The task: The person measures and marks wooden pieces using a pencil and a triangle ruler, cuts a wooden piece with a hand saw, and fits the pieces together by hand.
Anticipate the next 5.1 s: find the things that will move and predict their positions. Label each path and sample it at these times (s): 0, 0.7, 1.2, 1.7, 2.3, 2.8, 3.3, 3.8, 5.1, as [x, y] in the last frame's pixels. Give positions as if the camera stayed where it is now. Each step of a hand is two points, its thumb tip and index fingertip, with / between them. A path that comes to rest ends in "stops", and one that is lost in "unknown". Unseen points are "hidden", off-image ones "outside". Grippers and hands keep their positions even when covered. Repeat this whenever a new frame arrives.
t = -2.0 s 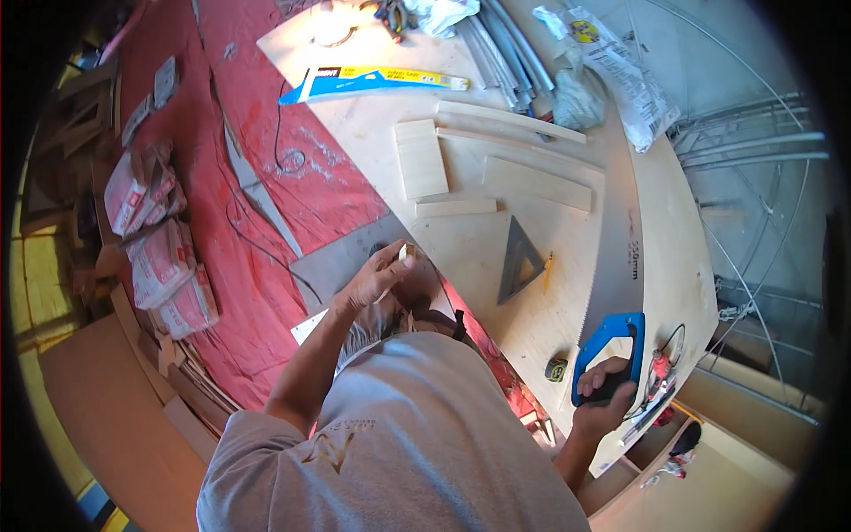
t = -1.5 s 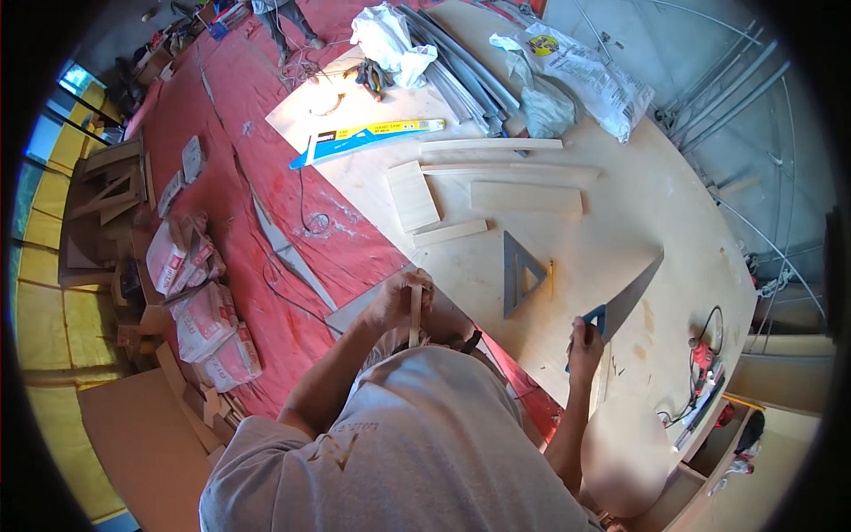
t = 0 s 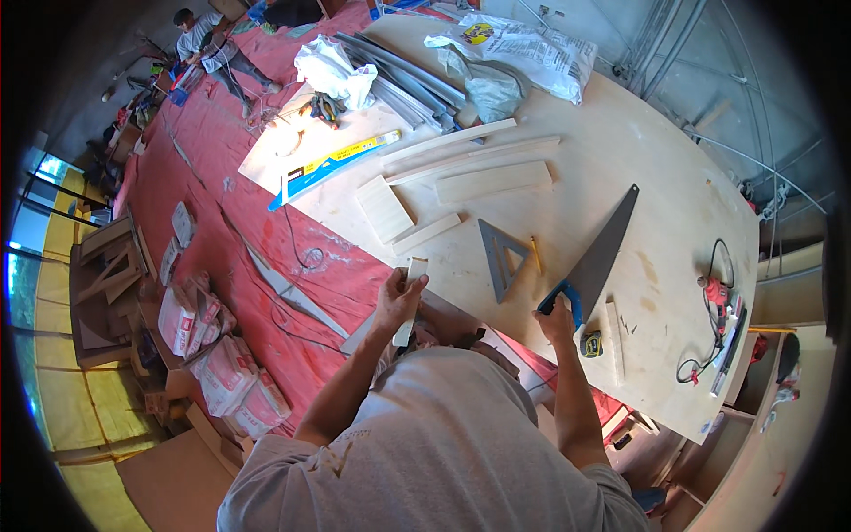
short narrow wooden strip: [410, 301] [418, 285] [437, 269] [428, 257] [387, 217] [344, 221] [388, 232] [403, 241] [403, 253]
short narrow wooden strip: [427, 234] [427, 234] [427, 234] [427, 234] [427, 234] [426, 235] [445, 237] [445, 249] [437, 246]
small rectangular plywood board: [384, 209] [384, 209] [384, 209] [384, 209] [384, 209] [384, 209] [384, 209] [421, 242] [421, 245]
left hand: [426, 278]/[419, 280] [439, 274]/[433, 260] [438, 279]/[437, 269] [427, 265]/[428, 264] [404, 204]/[405, 196] [354, 208]/[351, 198] [390, 232]/[389, 221] [411, 225]/[406, 221] [410, 238]/[399, 220]
right hand: [534, 314]/[557, 298] [537, 312]/[552, 304] [454, 266]/[447, 281] [451, 257]/[433, 267] [448, 286]/[455, 288] [430, 239]/[430, 232] [448, 260]/[451, 253] [446, 264]/[452, 267] [435, 260]/[440, 258]

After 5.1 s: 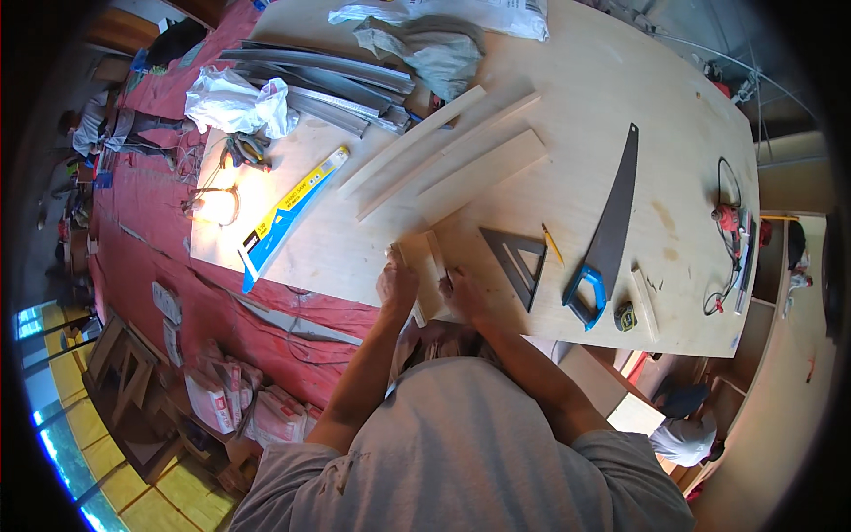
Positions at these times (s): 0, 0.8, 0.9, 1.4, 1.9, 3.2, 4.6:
short narrow wooden strip: [407, 286] [407, 286] [408, 283] [410, 281] [410, 277] [418, 278] [408, 259]
small rectangular plywood board: [423, 273] [408, 284] [409, 283] [410, 285] [388, 300] [384, 320] [431, 300]
left hand: [407, 268]/[386, 250] [410, 265]/[396, 257] [410, 264]/[396, 257] [405, 272]/[393, 268] [401, 275]/[405, 277] [405, 261]/[416, 262] [405, 265]/[402, 234]
right hand: [443, 283]/[448, 276] [441, 279]/[450, 276] [441, 279]/[452, 276] [440, 276]/[454, 278] [447, 271]/[449, 278] [449, 250]/[449, 262] [433, 278]/[450, 251]

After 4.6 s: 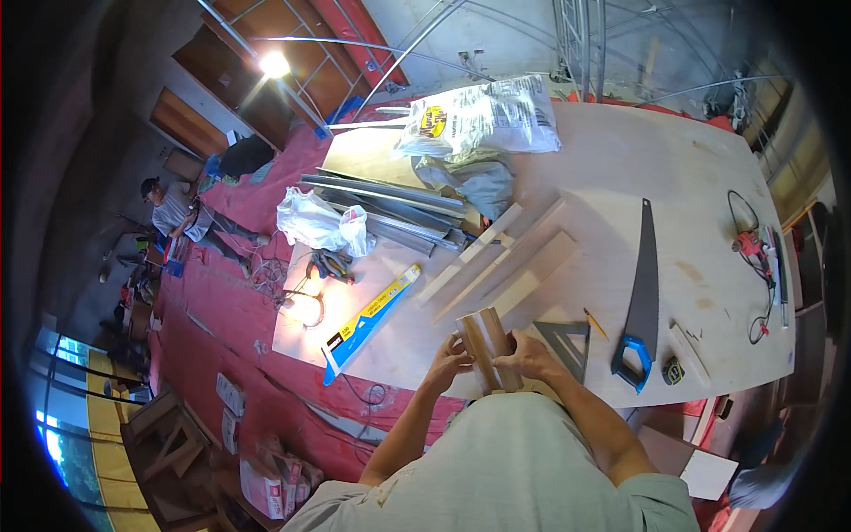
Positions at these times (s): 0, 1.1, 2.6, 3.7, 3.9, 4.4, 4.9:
short narrow wooden strip: [475, 354] [453, 350] [470, 357] [470, 355] [468, 358] [475, 359] [475, 360]
small rectangular plywood board: [488, 355] [486, 332] [486, 351] [491, 355] stops
left hand: [473, 357]/[469, 334] [437, 339]/[447, 335] [469, 342]/[476, 336] [468, 340]/[479, 334] [466, 341]/[471, 328] [474, 348]/[466, 327] [473, 350]/[467, 327]
right hand: [496, 365]/[509, 344] [500, 344]/[507, 334] [496, 361]/[505, 347] [509, 370]/[512, 348] [509, 365]/[515, 337] [516, 359]/[522, 353] [516, 357]/[517, 342]

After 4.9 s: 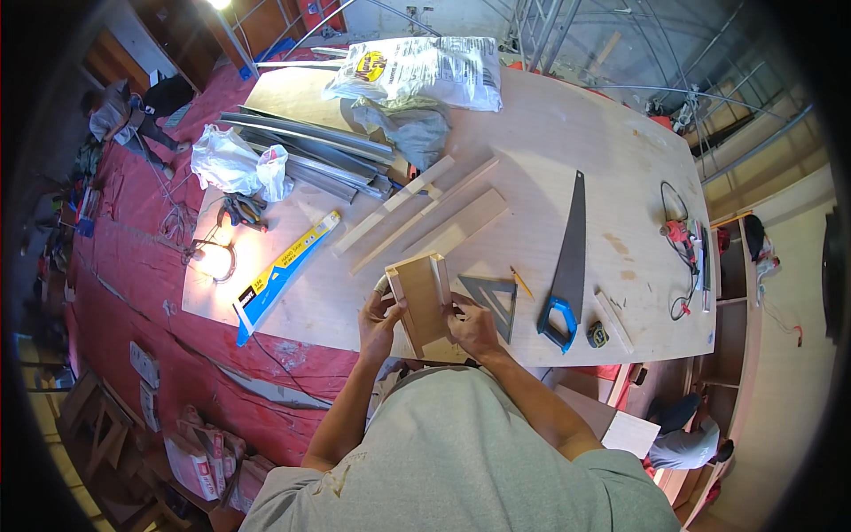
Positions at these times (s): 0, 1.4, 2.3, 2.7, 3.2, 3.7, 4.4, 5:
short narrow wooden strip: [404, 311] [396, 331] hidden hidden hidden hidden hidden [403, 334]
short narrow wooden strip: [444, 298] [440, 331] hidden hidden hidden hidden hidden [441, 321]
small rectangular plywood board: [424, 306] [418, 312] [421, 320] [435, 320] [423, 309] [421, 315] [419, 323] [403, 326]
left hand: [403, 300]/[395, 276] [394, 337]/[396, 313] [396, 347]/[394, 317] [407, 336]/[404, 321] [410, 328]/[408, 320] [420, 295]/[417, 286] [400, 339]/[398, 329] [390, 340]/[391, 328]
right hand: [447, 309]/[447, 294] [445, 333]/[440, 304] [434, 339]/[447, 325] [442, 339]/[450, 327] [447, 331]/[447, 327] [450, 316]/[448, 308] [444, 351]/[451, 335] [446, 355]/[449, 348]

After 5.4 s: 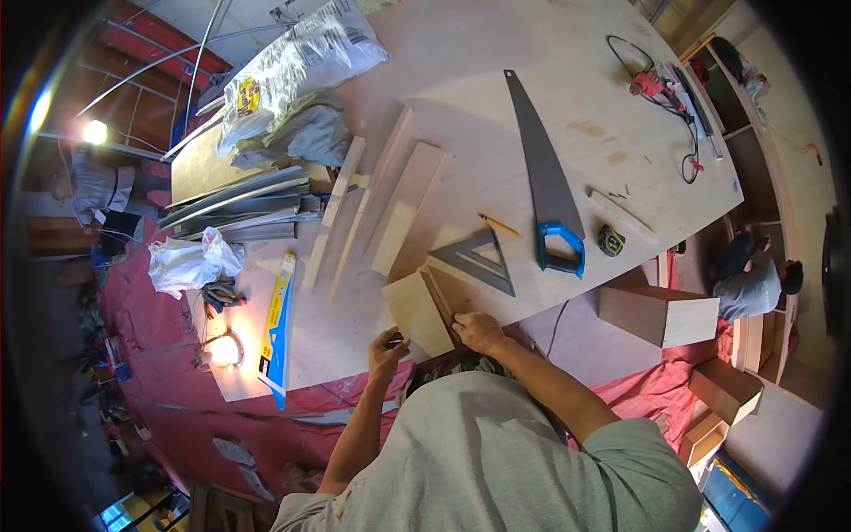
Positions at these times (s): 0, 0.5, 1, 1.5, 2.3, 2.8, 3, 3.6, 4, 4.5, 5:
left hand: [408, 340]/[404, 327] [406, 341]/[404, 328] [406, 341]/[403, 327] [396, 328]/[383, 311] [412, 279]/[415, 264] [412, 279]/[414, 263] [411, 279]/[413, 264] [411, 279]/[405, 270] [412, 278]/[407, 269] [410, 280]/[414, 260] [408, 279]/[414, 260]
right hand: [454, 324]/[460, 324] [454, 332]/[455, 332] [455, 332]/[455, 332] [464, 337]/[466, 331] [447, 347]/[443, 349] [447, 346]/[437, 345] [444, 345]/[439, 349] [450, 347]/[445, 356] stops

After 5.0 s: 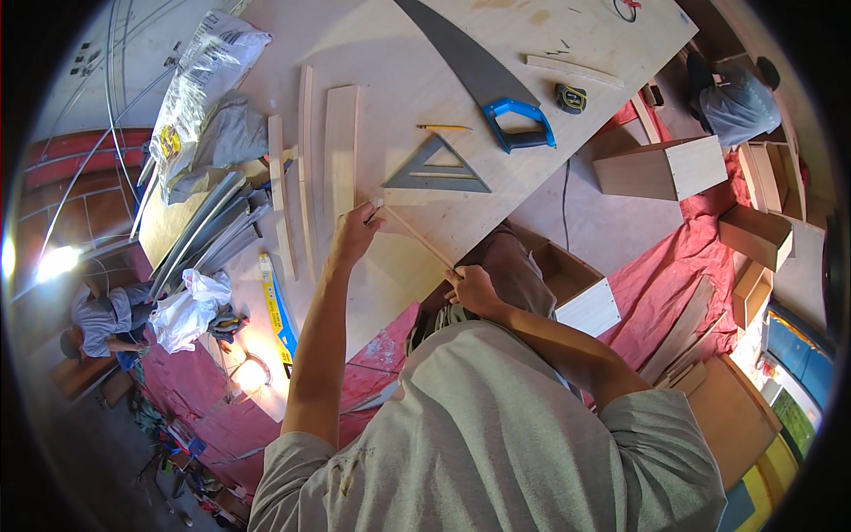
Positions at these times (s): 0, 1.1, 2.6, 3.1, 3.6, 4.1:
small rectangular plywood board: [396, 263] [392, 266] [412, 261] [410, 251] [405, 250] [381, 266]
left hand: [380, 224]/[378, 204] [379, 224]/[377, 205] [388, 217]/[383, 197] [390, 216]/[386, 195] [405, 216]/[405, 213] [524, 255]/[511, 245]
right hand: [446, 271]/[449, 283] [453, 270]/[447, 274] [517, 241]/[515, 249] [545, 249]/[549, 245] [537, 240]/[542, 235] [546, 208]/[552, 214]

